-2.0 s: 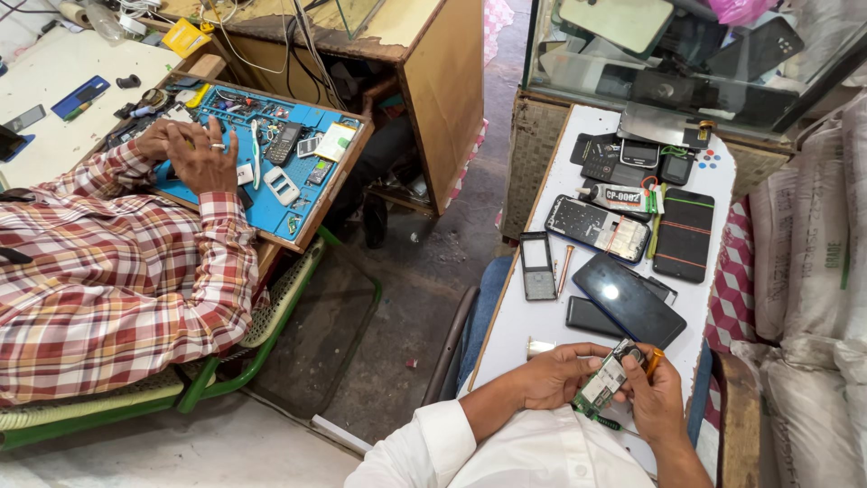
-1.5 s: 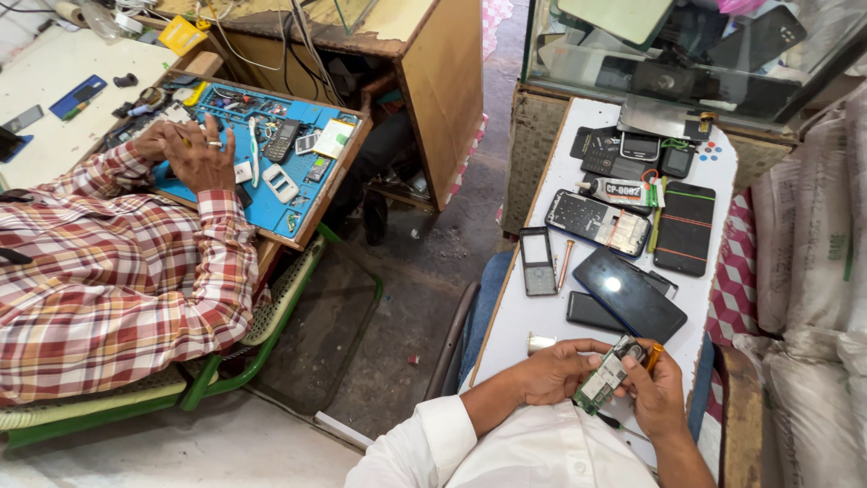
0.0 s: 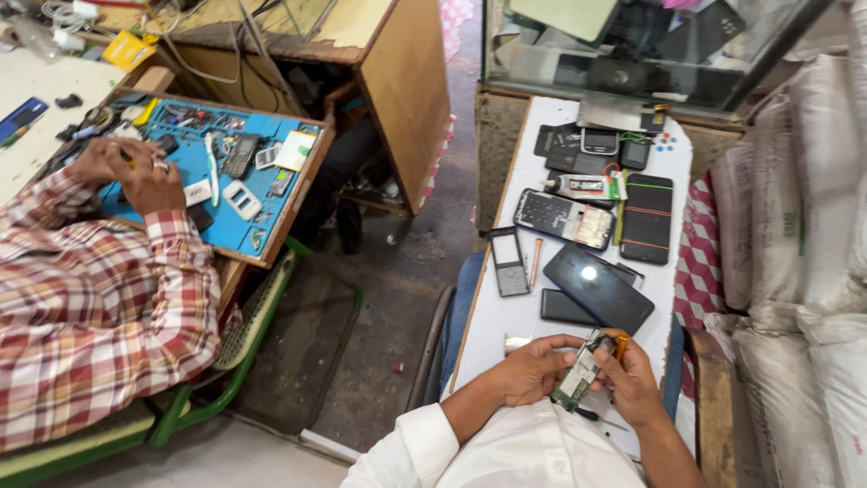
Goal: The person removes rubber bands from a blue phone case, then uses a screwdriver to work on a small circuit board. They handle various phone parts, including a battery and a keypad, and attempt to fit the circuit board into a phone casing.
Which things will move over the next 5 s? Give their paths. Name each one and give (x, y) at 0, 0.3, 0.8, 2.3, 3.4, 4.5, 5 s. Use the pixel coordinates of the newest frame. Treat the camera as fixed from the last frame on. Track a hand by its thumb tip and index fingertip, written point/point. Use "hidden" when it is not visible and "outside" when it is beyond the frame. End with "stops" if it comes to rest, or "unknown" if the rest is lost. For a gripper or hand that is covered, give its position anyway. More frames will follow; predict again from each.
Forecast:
right hand: (600, 351)/(596, 338) (596, 350)/(592, 335) (596, 348)/(590, 333) (590, 343)/(585, 328) stops

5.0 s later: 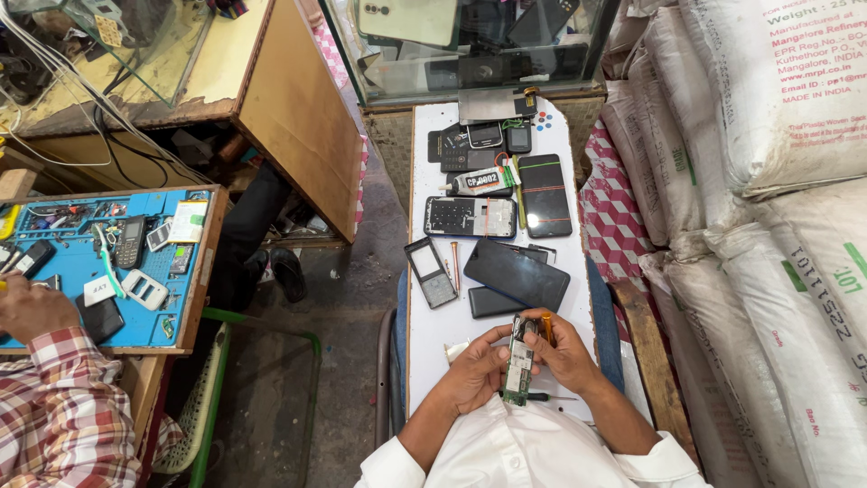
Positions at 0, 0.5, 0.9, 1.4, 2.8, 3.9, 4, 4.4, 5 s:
green phone circuit board with screen: (520, 361) (519, 360) (520, 361) (520, 361) (505, 351) (501, 344) (500, 345) (517, 341) (533, 340)
orange screwdriver: (547, 329) (547, 329) (547, 328) (549, 330) (535, 326) (532, 324) (534, 324) (559, 335) (577, 335)
left hand: (506, 347)/(524, 328) (506, 347)/(523, 327) (507, 347)/(523, 327) (508, 348)/(520, 320) (492, 345)/(504, 322) (487, 344)/(503, 324) (485, 346)/(502, 325) (520, 362)/(514, 319) (512, 362)/(508, 315)
right hand: (527, 335)/(518, 321) (528, 332)/(519, 321) (529, 336)/(518, 320) (531, 337)/(521, 319) (527, 338)/(519, 307) (526, 337)/(517, 307) (529, 336)/(522, 306) (550, 367)/(532, 317) (549, 367)/(548, 323)

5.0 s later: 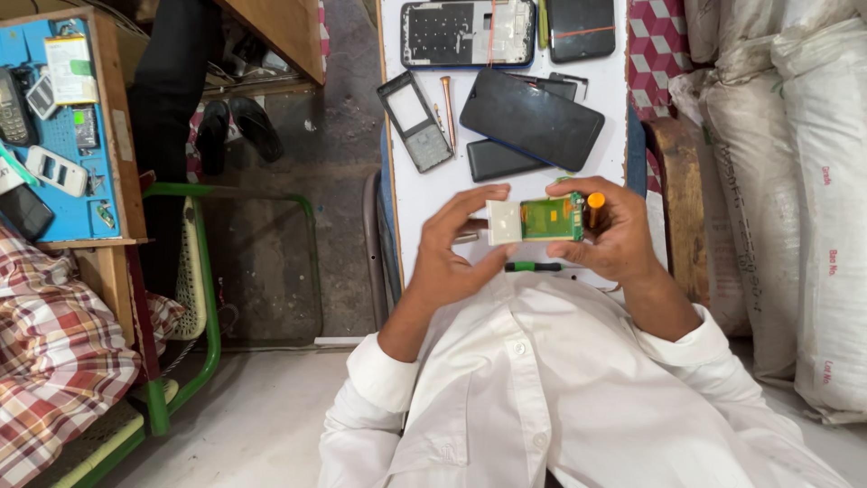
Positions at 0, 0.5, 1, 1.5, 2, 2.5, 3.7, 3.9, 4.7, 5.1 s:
green phone circuit board with screen: (536, 220) (507, 223) (505, 224) (508, 218) (508, 219) (504, 217) (504, 217) (503, 217) (506, 217) (512, 217)
orange screwdriver: (595, 209) (569, 214) (568, 213) (570, 207) stops
left hand: (509, 249)/(504, 192) (478, 251)/(472, 203) (475, 252)/(467, 207) (474, 251)/(463, 203) (475, 250)/(465, 207) (473, 250)/(458, 208) (472, 250)/(457, 210) (473, 250)/(455, 208) (498, 251)/(490, 202) (507, 247)/(503, 209)
right hand: (554, 251)/(557, 194) (529, 250)/(529, 199) (528, 249)/(530, 199) (534, 241)/(533, 191) stops

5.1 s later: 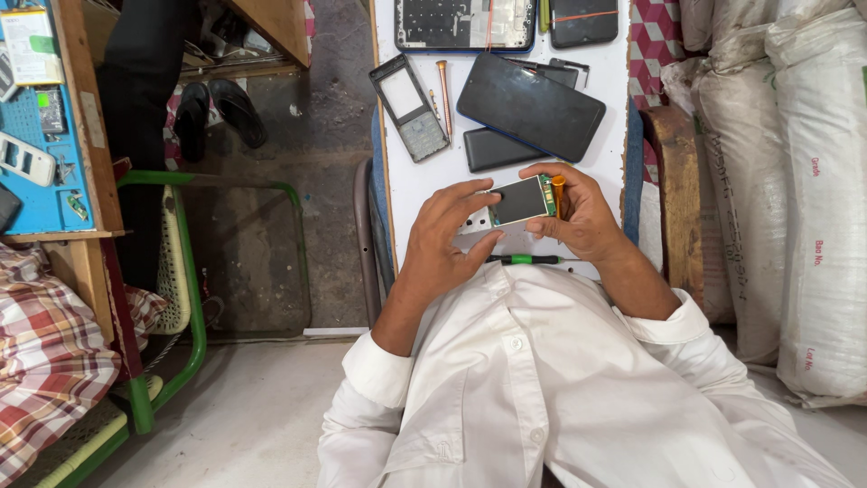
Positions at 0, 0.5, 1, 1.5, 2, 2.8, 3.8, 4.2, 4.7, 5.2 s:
green phone circuit board with screen: (505, 206) (530, 208) (572, 240) (558, 226) (570, 189) (515, 205) (515, 206) (508, 208) stops
orange screwdriver: (558, 194) (581, 176) (579, 199) (577, 222) (589, 185) (539, 203) (537, 205) (526, 210) stops
black keypad phone front casing: (409, 107) (409, 107) (408, 108) (400, 140) (453, 193) (484, 179) (487, 183) (481, 183) (487, 201) (494, 206)
left hand: (500, 237)/(497, 199) (487, 242)/(466, 192) (435, 115)/(362, 63) (412, 135)/(358, 99) (438, 184)/(427, 154) (498, 219)/(476, 159) (498, 216)/(482, 160) (491, 207)/(482, 162) (474, 197)/(477, 161) (474, 198)/(476, 161)
right hand: (527, 227)/(524, 175) (565, 215)/(546, 172) (597, 235)/(557, 209) (564, 250)/(538, 206) (574, 215)/(556, 179) (508, 237)/(525, 182) (504, 240)/(523, 182) (502, 242)/(521, 183) (510, 261)/(510, 186) (513, 256)/(508, 186)

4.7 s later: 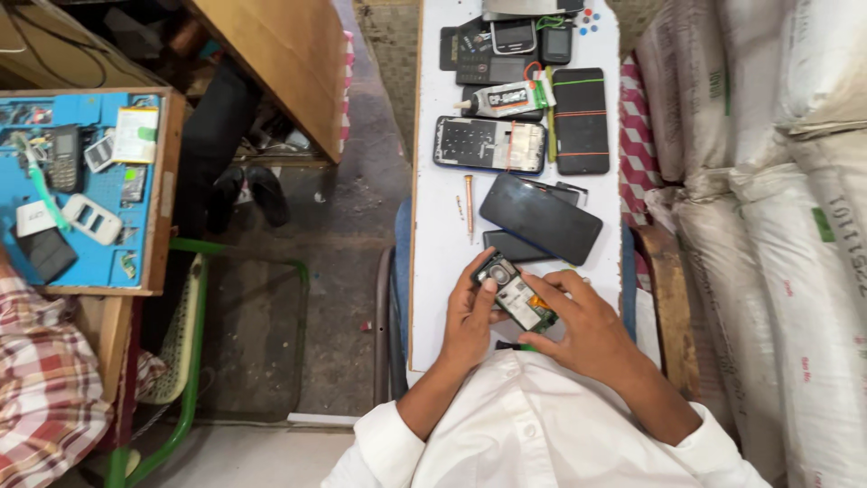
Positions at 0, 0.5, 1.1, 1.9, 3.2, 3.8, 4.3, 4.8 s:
green phone circuit board with screen: (516, 293) (520, 297) (506, 290) (501, 290) (523, 283) stops
orange screwdriver: (538, 302) (538, 300) (526, 303) (568, 303) (583, 287) (541, 303) (544, 300) (523, 322)
black keypad phone front casing: (507, 286) (512, 291) (500, 285) (498, 290) (522, 283) stops
left hand: (494, 281)/(496, 252) (494, 283)/(496, 252) (485, 276)/(489, 250) (474, 275)/(478, 257) (485, 282)/(491, 259) (502, 286)/(503, 259) (508, 289)/(506, 260) (497, 286)/(492, 251)
right hand: (524, 342)/(526, 275) (527, 337)/(525, 275) (515, 336)/(520, 279) (538, 317)/(540, 309) (557, 284)/(553, 267) (527, 298)/(525, 284) (522, 304)/(526, 293) (518, 318)/(510, 296)

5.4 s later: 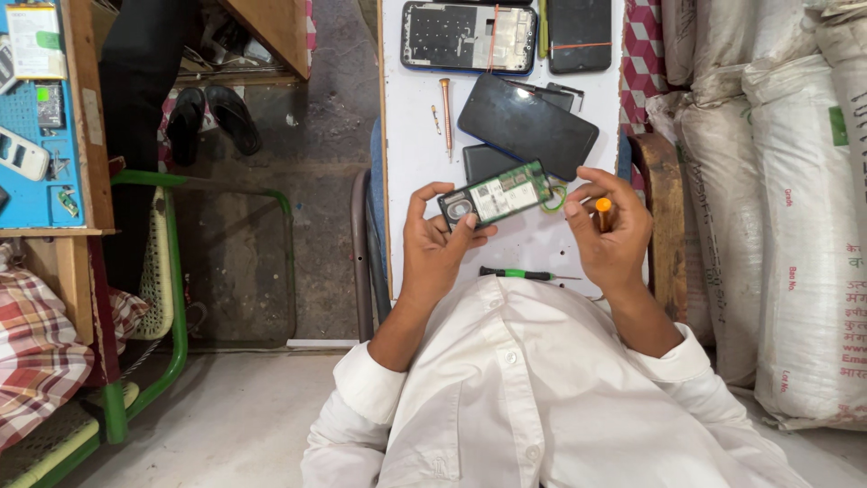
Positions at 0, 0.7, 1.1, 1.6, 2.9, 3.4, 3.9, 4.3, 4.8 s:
green phone circuit board with screen: (496, 197) (506, 213) (496, 231) (526, 250) (402, 207) (410, 210) (413, 205) (406, 205) (400, 203)
orange screwdriver: (603, 213) (583, 214) (531, 246) (576, 217) (516, 265) stops
black keypad phone front casing: (493, 197) (505, 213) (495, 231) (526, 250) (402, 207) (410, 210) (413, 205) (406, 205) (400, 203)
blue-backed smartphone: (527, 126) (527, 126) (527, 126) (527, 126) (527, 126) (525, 142) (631, 145) (567, 180) (543, 140)
left hand: (472, 217)/(454, 187) (482, 231)/(467, 191) (495, 225)/(490, 204) (523, 259)/(524, 222) (424, 219)/(399, 189) (432, 222)/(410, 193) (436, 217)/(415, 189) (387, 210)/(400, 181) (375, 210)/(392, 178)
right hand: (569, 201)/(583, 173) (540, 214)/(552, 205) (500, 268)/(507, 257) (536, 223)/(537, 210) (533, 201)/(541, 179) (538, 188)/(564, 144) (702, 183)/(607, 170) (617, 225)/(573, 175) (557, 187)/(571, 132)

